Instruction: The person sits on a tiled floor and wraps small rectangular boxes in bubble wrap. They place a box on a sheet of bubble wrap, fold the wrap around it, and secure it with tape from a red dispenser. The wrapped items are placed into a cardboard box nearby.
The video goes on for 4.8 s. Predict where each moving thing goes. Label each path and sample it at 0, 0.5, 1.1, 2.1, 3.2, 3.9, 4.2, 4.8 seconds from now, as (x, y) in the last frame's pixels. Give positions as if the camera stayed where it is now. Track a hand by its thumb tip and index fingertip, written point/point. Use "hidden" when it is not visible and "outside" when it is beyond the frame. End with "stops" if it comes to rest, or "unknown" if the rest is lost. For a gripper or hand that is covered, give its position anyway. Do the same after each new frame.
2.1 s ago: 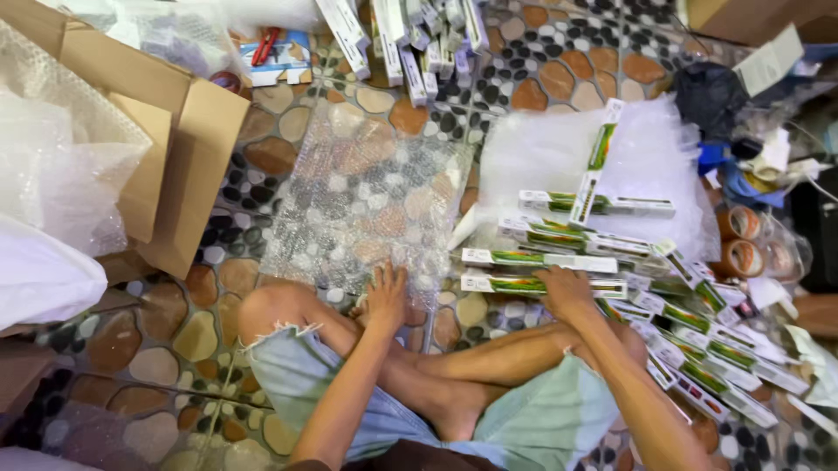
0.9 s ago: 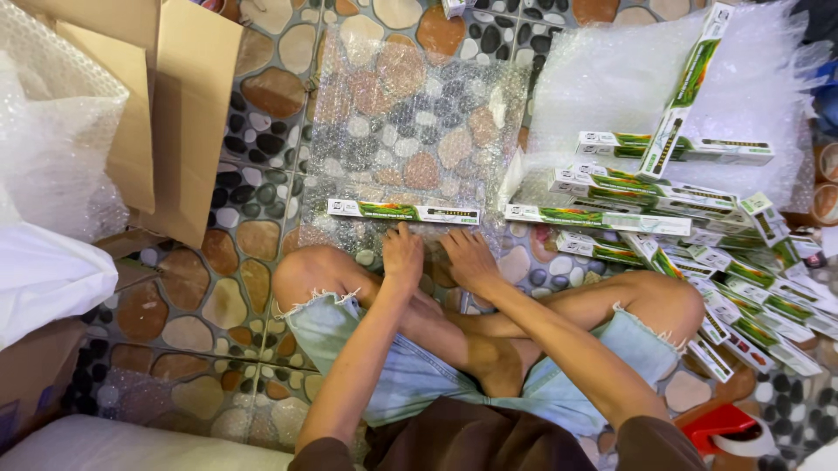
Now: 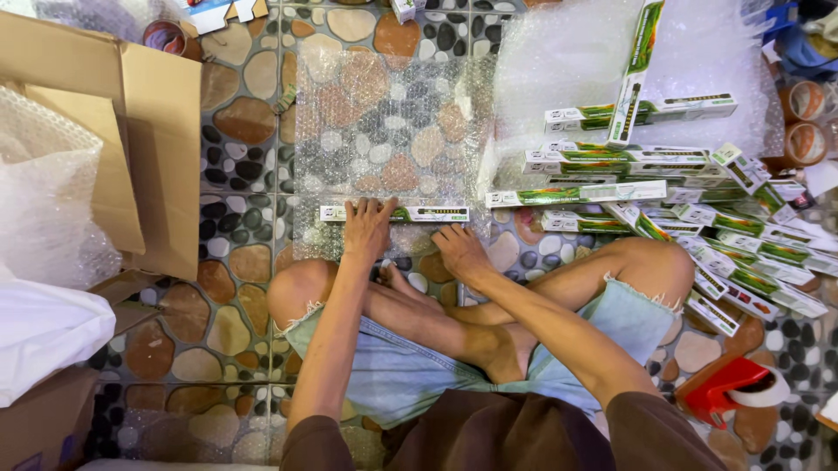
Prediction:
long green and white box: (395, 213) (399, 213) (395, 217) (377, 160) hidden hidden hidden hidden
bubble wrap sheet: (393, 150) (396, 141) (389, 150) (366, 126) (475, 169) (424, 219) (388, 229) (378, 222)
red tape dispenser: (728, 389) (728, 389) (728, 389) (728, 389) (772, 371) (719, 310) (478, 211) (423, 211)
left hand: (385, 227)/(394, 205) (393, 213)/(394, 209) (405, 239)/(376, 212) (398, 150)/(367, 131) (426, 203)/(417, 163) (423, 221)/(424, 226) (407, 237)/(406, 240) (403, 231)/(401, 232)
right hand: (440, 244)/(437, 243) (434, 232)/(427, 228) (447, 228)/(448, 204) (401, 142)/(403, 133) (776, 374)/(800, 373) (704, 347)/(733, 353) (487, 243)/(512, 222) (442, 224)/(442, 219)

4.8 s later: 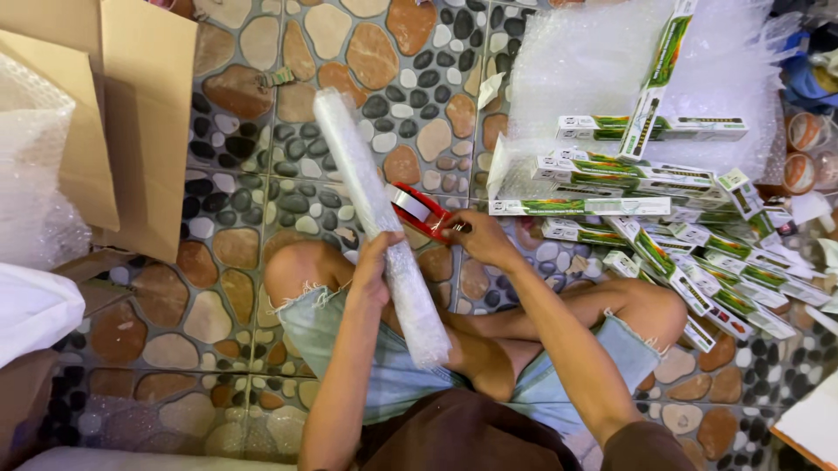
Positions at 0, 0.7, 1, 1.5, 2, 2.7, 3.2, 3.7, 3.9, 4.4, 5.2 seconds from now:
bubble wrap sheet: (382, 229) (418, 241) (430, 260) (371, 256) (252, 261) (239, 314) stops
red tape dispenser: (423, 213) (431, 210) (431, 210) (431, 210) (431, 210) (431, 210) (431, 210) (431, 210) (424, 214) (245, 182) (245, 182)
stack of bubble wrap sheets: (642, 85) (642, 85) (642, 85) (642, 85) (642, 85) (639, 106) (519, 74) (496, 77) stops
long green and white box: (659, 79) (659, 79) (659, 79) (659, 79) (659, 79) (659, 79) (659, 79) (659, 79) (504, 45) (560, 48) (718, 119)
bunch of green and white boxes: (635, 166) (635, 166) (635, 166) (635, 166) (668, 172) (730, 228) (752, 229) (758, 210) stops
long green and white box: (580, 207) (580, 207) (580, 207) (580, 207) (580, 207) (580, 207) (580, 207) (580, 207) (580, 207) (580, 207) (664, 242)
left hand: (403, 235)/(399, 235) (444, 268)/(433, 251) (440, 306)/(439, 279) (395, 302)/(373, 270) (248, 305)/(227, 306) (540, 112)/(510, 114) (431, 45)/(413, 54) (467, 217)/(456, 165) (425, 222)/(438, 201) (385, 187)/(393, 130) (468, 205)/(511, 152)
right hand: (443, 230)/(443, 225) (443, 242)/(455, 242) (420, 281)/(424, 232) (457, 274)/(458, 242) (542, 149)/(561, 130) (682, 203)/(695, 208) (716, 210)/(738, 231) (521, 111)/(558, 89) (511, 110)/(528, 106) (550, 88)/(554, 99) (652, 157)/(680, 165)

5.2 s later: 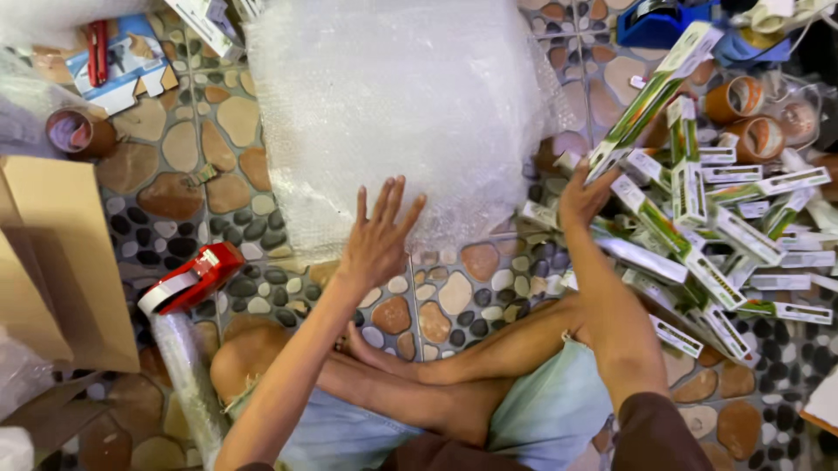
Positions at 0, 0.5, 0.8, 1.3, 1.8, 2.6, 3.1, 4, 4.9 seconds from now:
long green and white box: (651, 102) (422, 247) (405, 272) (397, 282) (396, 278) (405, 301) (398, 274) (410, 253) hidden
bubble wrap sheet: (399, 196) (392, 246) (385, 249) (380, 244) (385, 231) (393, 255) (391, 255) (402, 257) (107, 427)
left hand: (403, 256)/(426, 199) (408, 311)/(422, 291) (409, 322)/(407, 309) (400, 293)/(400, 289) (394, 270)/(391, 252) (422, 312)/(393, 297) (412, 287)/(394, 263) (407, 277)/(406, 247) (224, 405)/(210, 391)
right hand: (584, 161)/(617, 161) (467, 276)/(472, 249) (439, 288)/(436, 267) (435, 319)/(442, 270) (454, 290)/(446, 275) (456, 316)/(464, 292) (410, 261)/(421, 248) (417, 241)/(424, 221) (230, 280)/(188, 259)

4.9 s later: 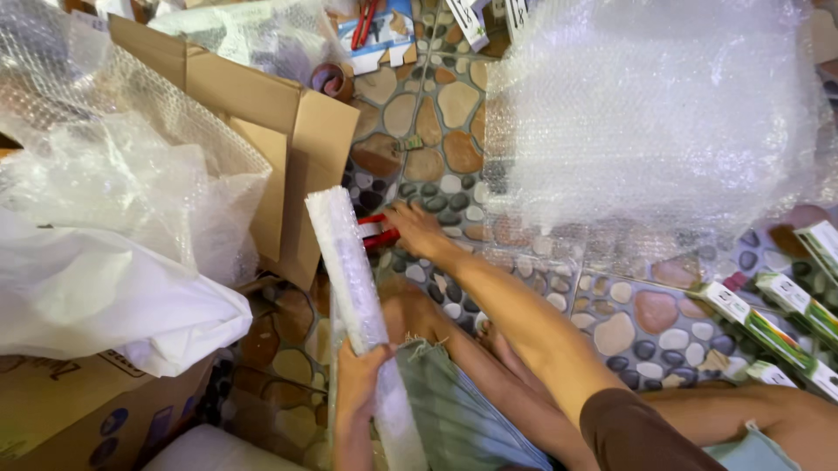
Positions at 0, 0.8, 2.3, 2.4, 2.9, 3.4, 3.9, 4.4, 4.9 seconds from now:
red tape dispenser: (375, 232) (443, 260) (443, 260) (443, 260) (412, 250) (359, 243) stops
bubble wrap sheet: (363, 327) (428, 321) (334, 319) (333, 354) stops
long green and white box: (773, 338) (773, 338) (773, 338) (792, 360) (691, 306) (553, 275) (556, 274) (577, 277) (551, 278)
bubble wrap sheet: hidden hidden (567, 261) (573, 274) (573, 274) (558, 262) (565, 254) (593, 247) (568, 244)
left hand: (394, 347)/(378, 330) (459, 327)/(440, 309) (368, 355)/(324, 338) (356, 340)/(330, 332) (422, 243)/(425, 243) (516, 341)/(523, 317) (531, 312)/(526, 304) (533, 263)/(537, 255) (509, 264)/(515, 251)
right hand: (404, 240)/(381, 210) (466, 270)/(478, 272) (619, 322)/(618, 296) (711, 325)/(729, 296) (681, 323)/(689, 294) (543, 288)/(545, 265) (579, 345)/(587, 312) (657, 289)/(666, 282) (608, 302)/(609, 287)

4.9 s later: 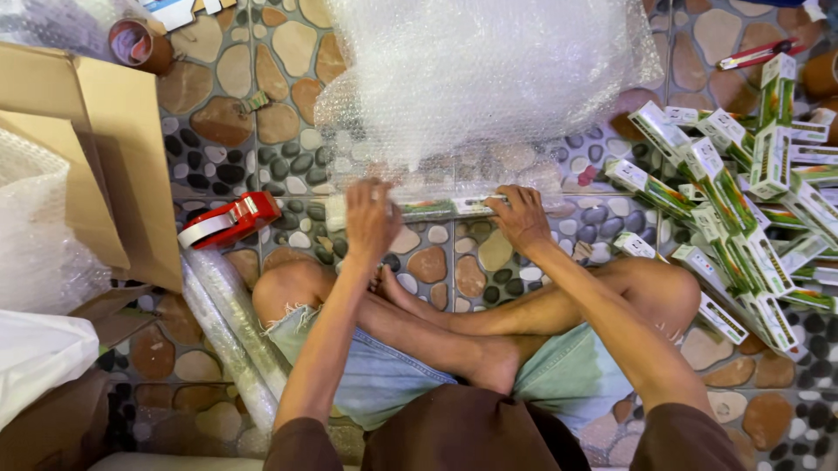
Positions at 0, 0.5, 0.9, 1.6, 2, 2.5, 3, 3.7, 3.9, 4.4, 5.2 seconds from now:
red tape dispenser: (230, 221) (230, 221) (230, 221) (230, 221) (230, 221) (230, 221) (242, 223) (274, 223) stops
long green and white box: (439, 208) (445, 245) (448, 229) (454, 236) (455, 193) hidden hidden hidden hidden hidden hidden
bubble wrap sheet: (443, 170) (451, 191) (453, 188) (458, 213) (456, 187) (319, 223) (212, 321) (229, 300) (231, 290) (167, 314) (214, 358)
bubble wrap sheet: hidden hidden hidden hidden hidden hidden hidden hidden hidden (473, 78) (442, 168)
left hand: (391, 203)/(391, 188) (455, 262)/(430, 232) (450, 225)/(435, 216) (466, 259)/(446, 231) (456, 225)/(456, 188) (314, 229)/(313, 226) (261, 325)/(239, 311) (287, 301)/(259, 287) (281, 289)/(242, 281) (234, 329)/(211, 326) (426, 257)/(407, 220)
right hand: (495, 218)/(490, 203) (497, 268)/(510, 243) (457, 249)/(464, 217) (476, 222)/(481, 219) (482, 214)/(471, 168) (401, 206)/(356, 167) (282, 232)/(264, 205) (339, 204)/(345, 199) (249, 299)/(265, 284) (410, 170)/(400, 156) (463, 216)/(449, 203)

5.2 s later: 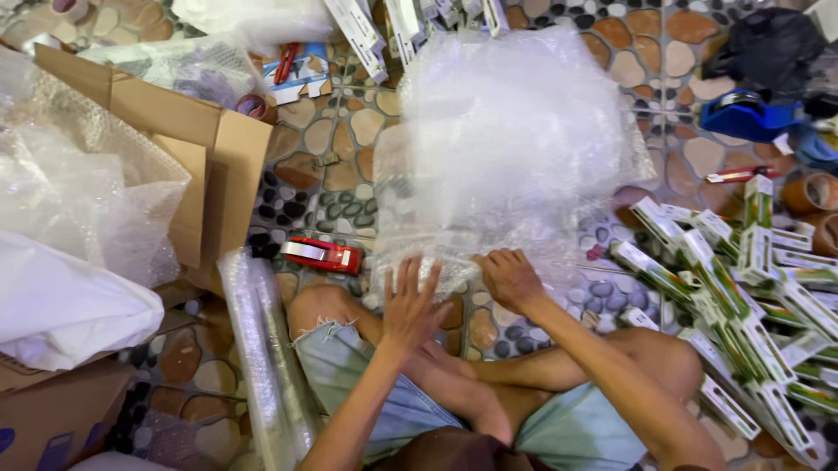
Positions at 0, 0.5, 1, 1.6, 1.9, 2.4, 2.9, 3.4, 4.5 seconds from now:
long green and white box: (661, 277) (661, 277) (671, 279) (481, 271) (476, 280) (476, 282) (476, 283) (470, 282) (477, 277)
bubble wrap sheet: (471, 229) (468, 248) (476, 257) (482, 251) (479, 253) (478, 251) (482, 244) stops
left hand: (448, 300)/(439, 261) (441, 310)/(443, 275) (462, 301)/(470, 293) (461, 315)/(461, 310) (461, 318)/(460, 318) (462, 315)/(462, 315) (462, 276)/(460, 277) (467, 280)/(461, 271) (475, 280)/(468, 271)
right hand: (484, 271)/(473, 258) (517, 329)/(519, 286) (655, 285)/(668, 275) (467, 283)/(461, 261) (471, 294)/(473, 268) (479, 296)/(480, 275) (550, 279)/(549, 260) (499, 300)/(503, 278) (492, 291)/(490, 256)

